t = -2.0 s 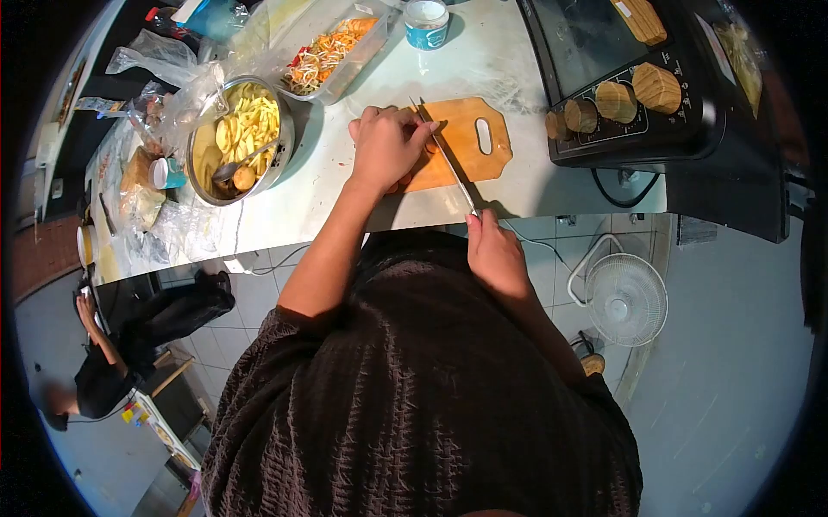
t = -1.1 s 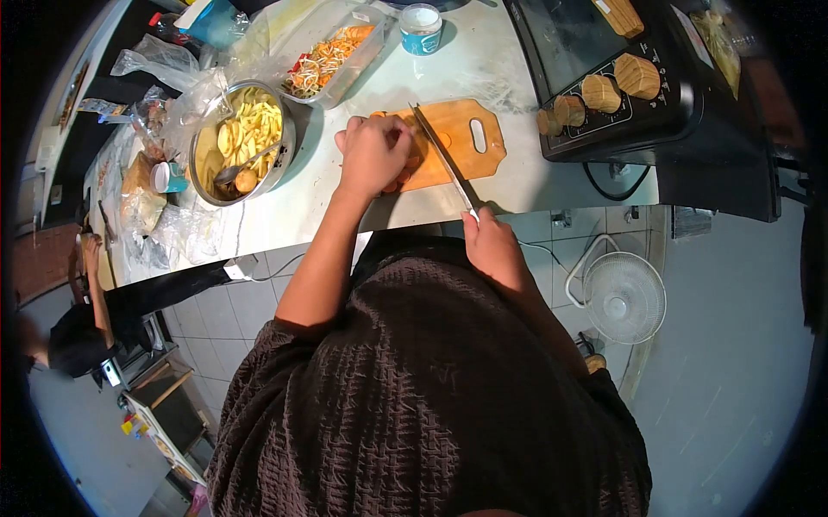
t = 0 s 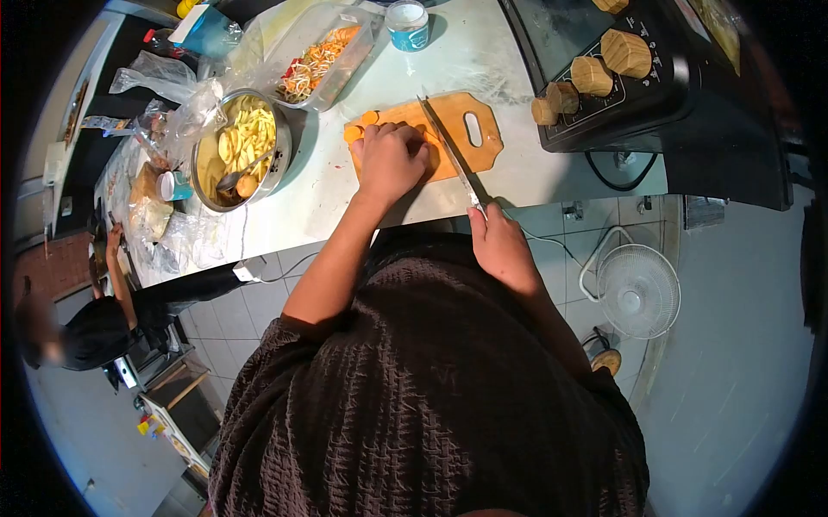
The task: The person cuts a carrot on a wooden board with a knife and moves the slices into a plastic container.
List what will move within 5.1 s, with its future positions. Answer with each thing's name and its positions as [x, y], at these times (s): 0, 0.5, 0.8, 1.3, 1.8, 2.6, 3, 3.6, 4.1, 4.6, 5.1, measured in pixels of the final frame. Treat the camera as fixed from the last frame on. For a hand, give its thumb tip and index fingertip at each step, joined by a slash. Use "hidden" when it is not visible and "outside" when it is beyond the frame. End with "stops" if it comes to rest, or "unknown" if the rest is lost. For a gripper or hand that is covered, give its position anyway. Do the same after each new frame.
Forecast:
kitchen knife with white handle: [454, 159] [450, 158] [443, 152] [440, 151] stops
right hand: [473, 206]/[486, 218] [470, 207]/[483, 218] [460, 202]/[476, 210] [456, 201]/[471, 210] [457, 198]/[471, 209] [461, 198]/[478, 208] [452, 196]/[467, 205] stops

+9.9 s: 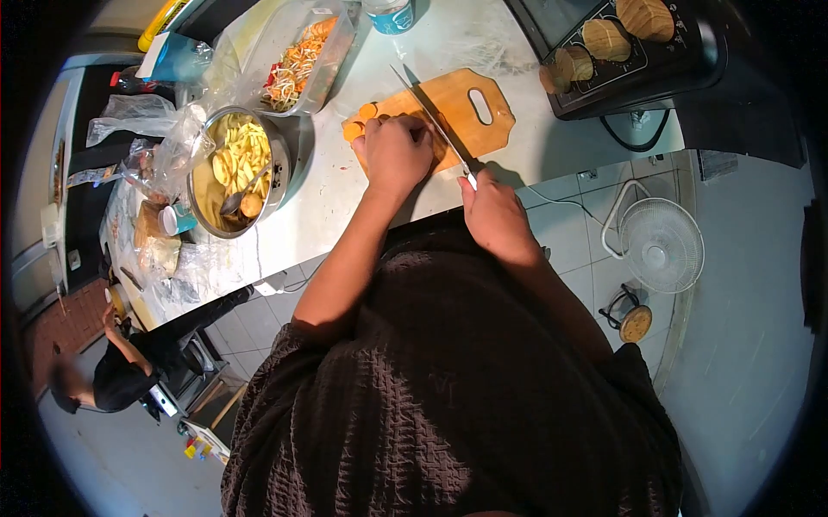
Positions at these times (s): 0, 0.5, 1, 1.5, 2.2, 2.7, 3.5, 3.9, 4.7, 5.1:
kitchen knife with white handle: [439, 132] [438, 131] [453, 134] [447, 135] [450, 138] [455, 133] [481, 121] [462, 127] [447, 129] [438, 148]
left hand: [431, 126]/[419, 124] [430, 127]/[421, 125] [432, 127]/[421, 123] [432, 128]/[423, 127] [430, 130]/[425, 125] [430, 140]/[436, 118] [414, 132]/[409, 117] [405, 147]/[406, 133] [414, 152]/[408, 142] [405, 154]/[399, 146]
right hand: [462, 177]/[480, 185] [464, 176]/[482, 184] [473, 180]/[490, 190] [470, 181]/[488, 189] [475, 187]/[493, 194] [490, 172]/[509, 175] [501, 165]/[514, 175] [490, 169]/[502, 181] [480, 168]/[497, 176] [473, 181]/[490, 187]

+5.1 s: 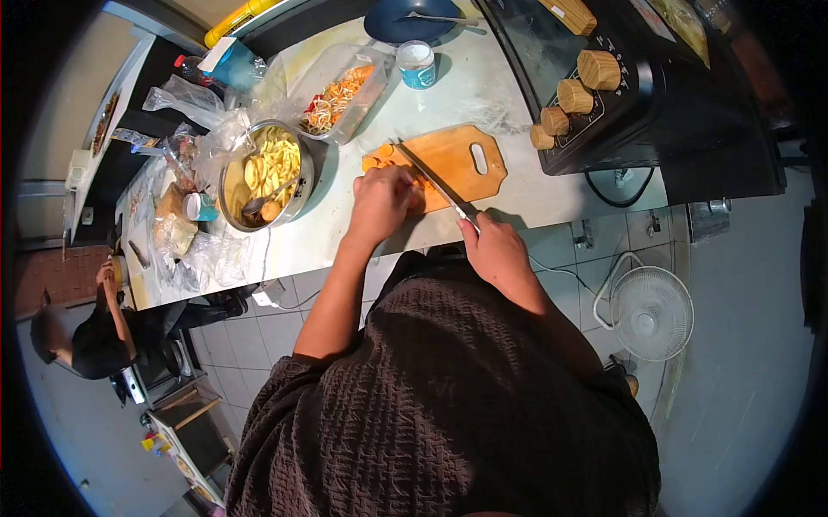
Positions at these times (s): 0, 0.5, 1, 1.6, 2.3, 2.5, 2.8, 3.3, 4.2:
kitchen knife with white handle: [439, 187] [467, 171] [467, 183] [460, 181] [458, 179] [459, 178] [456, 177] stops
left hand: [410, 189]/[407, 181] [443, 171]/[445, 165] [440, 176]/[433, 172] [442, 167]/[433, 168] [445, 169]/[428, 170] [445, 168]/[429, 171] [443, 170]/[428, 171] [444, 167]/[431, 174] [444, 164]/[427, 167]
right hand: [464, 218]/[479, 227] [489, 208]/[500, 218] [484, 221]/[498, 231] [475, 226]/[490, 233] [475, 222]/[488, 229] [473, 221]/[486, 228] [471, 221]/[484, 229] [470, 222]/[482, 232] [467, 219]/[483, 224]

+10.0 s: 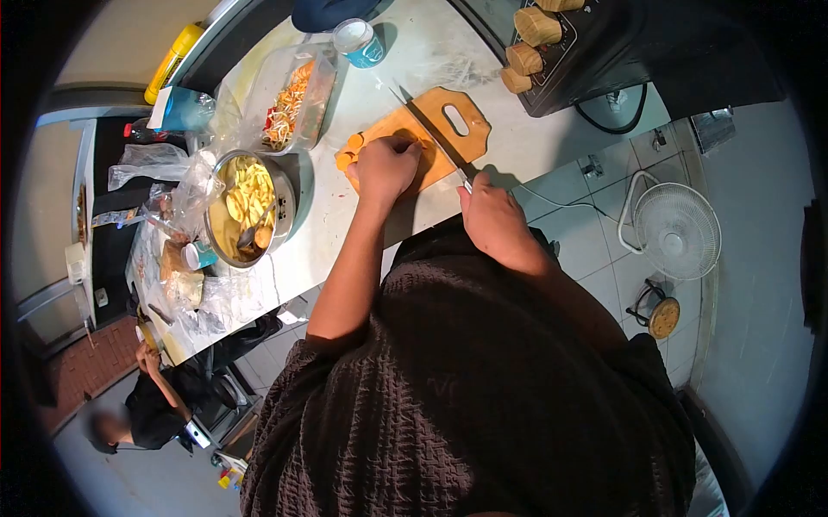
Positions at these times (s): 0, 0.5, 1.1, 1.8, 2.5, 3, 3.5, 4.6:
left hand: [417, 140]/[407, 143] [416, 141]/[406, 149] [416, 145]/[410, 147] [417, 144]/[410, 147] [416, 140]/[407, 148] [417, 140]/[407, 147] [416, 144]/[407, 146] [376, 129]/[374, 116]

